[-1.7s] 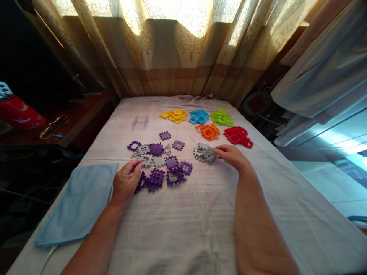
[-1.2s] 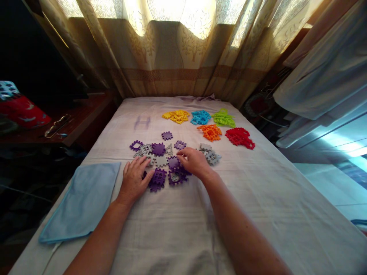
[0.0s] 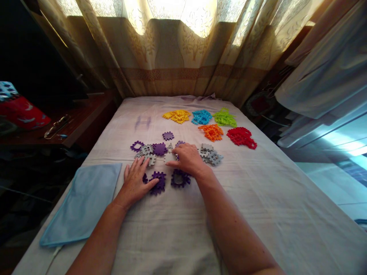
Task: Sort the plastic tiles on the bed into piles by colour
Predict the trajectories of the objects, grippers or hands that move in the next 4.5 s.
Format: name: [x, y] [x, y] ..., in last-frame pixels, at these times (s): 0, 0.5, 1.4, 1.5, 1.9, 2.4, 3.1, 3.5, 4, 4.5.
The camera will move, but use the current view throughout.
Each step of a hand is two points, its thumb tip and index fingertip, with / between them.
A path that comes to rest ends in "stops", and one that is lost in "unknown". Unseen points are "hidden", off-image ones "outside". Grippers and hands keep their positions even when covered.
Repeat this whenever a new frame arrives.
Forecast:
solid grey square tile: [170, 159] [196, 147] [199, 149] [199, 149] [199, 149] [199, 149] [199, 149] [199, 149] [199, 149] hidden
small grey tile: [177, 180] [177, 180] [177, 180] [177, 180] [177, 180] [177, 188] [173, 171] [210, 157] [209, 157] hidden
solid purple square tile: [175, 163] [175, 163] [187, 165] [182, 166] [168, 162] stops
purple window tile: [192, 169] [192, 169] [188, 175] [182, 178] [172, 176] stops
purple arch frame tile: [179, 179] [179, 179] [179, 179] [175, 181] [168, 194] [163, 187] [156, 179] [147, 189] stops
left hand: [155, 177]/[149, 159] [155, 177]/[149, 160] [156, 177]/[150, 160] [156, 177]/[150, 160] [151, 173]/[149, 159] [165, 192]/[165, 170] [163, 181]/[166, 172] [162, 181]/[164, 173] [162, 180]/[163, 171] [154, 172]/[156, 165]
right hand: [167, 162]/[174, 155] [191, 147]/[194, 145] [190, 166]/[190, 165] [185, 167]/[184, 166] [182, 163]/[177, 162] [180, 189]/[178, 185] [177, 173]/[173, 173] [215, 153]/[214, 152] [215, 154]/[214, 154] [189, 154]/[185, 152]

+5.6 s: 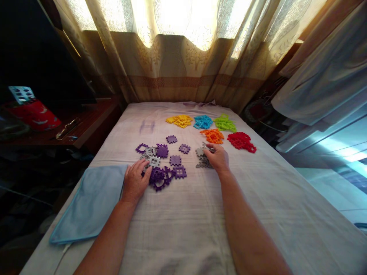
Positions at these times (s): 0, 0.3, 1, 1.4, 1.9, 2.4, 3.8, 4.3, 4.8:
grey perforated tile: [154, 161] [154, 161] [156, 162] [156, 162] [156, 161] [206, 152] hidden hidden hidden
grey frame tile: hidden hidden hidden hidden hidden [155, 163] [192, 142] [216, 154] hidden
right hand: [204, 149]/[204, 145] [210, 152]/[210, 149] [158, 167]/[159, 160] [158, 167]/[161, 161] [156, 165]/[159, 157] [205, 157]/[211, 150] [197, 144]/[197, 144] [221, 149]/[221, 152] [192, 150]/[191, 153]

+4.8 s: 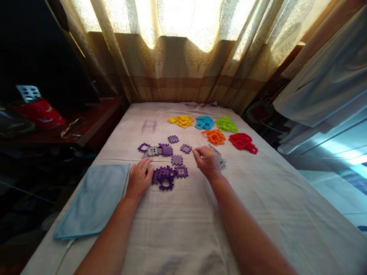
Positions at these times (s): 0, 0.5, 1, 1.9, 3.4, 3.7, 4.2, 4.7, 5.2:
grey window tile: [153, 151] [151, 152] [152, 153] [200, 154] hidden hidden hidden hidden hidden
grey cut-out tile: [146, 155] [146, 155] [146, 155] [149, 152] [183, 150] [204, 152] hidden hidden hidden
pile of grey tiles: [217, 159] [217, 159] [217, 159] [217, 159] [217, 159] [217, 159] [217, 159] [201, 146] [182, 134]
left hand: [151, 168]/[153, 161] [146, 166]/[147, 160] [147, 166]/[147, 159] [148, 166]/[147, 159] [180, 153]/[180, 156] [179, 186]/[179, 166] [190, 162]/[190, 148] [178, 152]/[180, 145] [168, 156]/[168, 145]
right hand: [194, 150]/[192, 153] [154, 156]/[155, 150] [155, 157]/[155, 149] [199, 150]/[197, 149] [186, 154]/[183, 153] [211, 146]/[208, 146] [203, 166]/[210, 147] [195, 159]/[197, 145] [180, 142]/[183, 131]

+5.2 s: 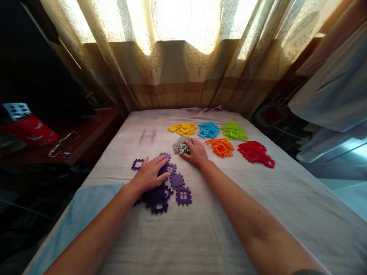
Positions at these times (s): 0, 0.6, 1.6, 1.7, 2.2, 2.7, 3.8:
solid purple square tile: hidden hidden [167, 163] [171, 165] [176, 178] stops
solid purple square tile: [167, 166] [167, 166] [167, 166] [167, 166] [167, 166] [185, 188] [227, 176]
purple window tile: [183, 196] [183, 196] [183, 196] [196, 220] [195, 218] stops
purple frame tile: [138, 164] hidden hidden hidden [157, 185] stops
left hand: [168, 172]/[168, 159] [166, 177]/[158, 163] [173, 175]/[165, 158] [175, 172]/[170, 159] [176, 216]/[171, 188] [176, 212]/[169, 187] [166, 214]/[162, 191]
right hand: [182, 154]/[185, 141] [163, 167]/[163, 157] [194, 196]/[195, 177] [191, 209]/[193, 180] [185, 202]/[188, 184] [194, 189]/[188, 183] [190, 179]/[192, 170]

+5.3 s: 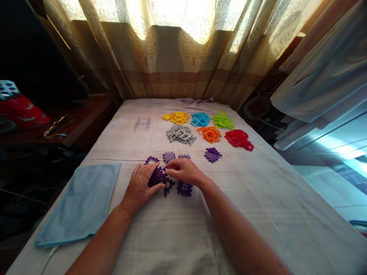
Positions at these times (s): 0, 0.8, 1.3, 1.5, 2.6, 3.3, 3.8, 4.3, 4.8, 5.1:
purple patterned tile: [184, 157] [184, 157] [184, 157] [184, 159] [201, 154] stops
solid purple square tile: [187, 173] [187, 173] [187, 173] [187, 173] [187, 173] [188, 171] [189, 169] [211, 164] stops
purple window tile: [185, 188] [185, 188] [185, 188] [185, 188] [185, 188] [184, 183] [171, 171] stops
purple arch frame tile: [163, 176] [205, 153] [213, 154] [213, 154] [213, 154] [213, 154] [213, 154] hidden hidden hidden
solid purple square tile: [173, 168] [173, 168] [173, 168] [173, 168] [173, 168] [173, 167] [168, 160] stops
purple triangular tile: [169, 186] [169, 186] [169, 186] [169, 186] [169, 186] hidden hidden hidden hidden [161, 173]
left hand: [163, 183]/[159, 164] [150, 172]/[149, 160] [150, 173]/[149, 161] [150, 173]/[150, 161] [150, 173]/[150, 161] [180, 204]/[185, 189] [166, 183]/[167, 171] [165, 183]/[167, 171] [164, 182]/[165, 168] [156, 181]/[150, 162]
right hand: [165, 171]/[164, 172] [210, 152]/[208, 151] [189, 157]/[188, 153] [180, 163]/[184, 157] [205, 148]/[203, 146] [185, 171]/[188, 165] [189, 179]/[186, 165] [212, 162]/[209, 162] [217, 156]/[216, 156] [179, 175]/[177, 164]

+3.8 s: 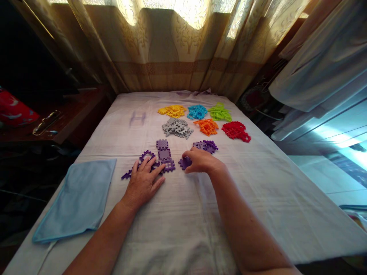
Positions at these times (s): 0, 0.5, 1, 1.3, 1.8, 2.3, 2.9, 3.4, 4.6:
solid purple square tile: [185, 162] [207, 157] [209, 156] [209, 156] [209, 156] [209, 156] [209, 156] hidden hidden
purple window tile: [167, 165] [167, 165] [167, 165] [167, 165] [170, 168] [214, 149] stops
solid purple square tile: [165, 154] [165, 154] [165, 154] [165, 154] [165, 154] [165, 154] [165, 154] [166, 157] [196, 150]
left hand: [162, 177]/[164, 165] [162, 177]/[164, 165] [161, 176]/[161, 162] [153, 175]/[146, 157] [153, 174]/[147, 157] [153, 174]/[149, 159] [155, 176]/[150, 159] stops
right hand: [186, 172]/[182, 158] [209, 155]/[206, 155] [214, 148]/[213, 149] [176, 168]/[174, 157] [173, 172]/[175, 162] [213, 150]/[219, 148] [201, 147]/[206, 146] [167, 162]/[168, 157] [200, 143]/[197, 145]

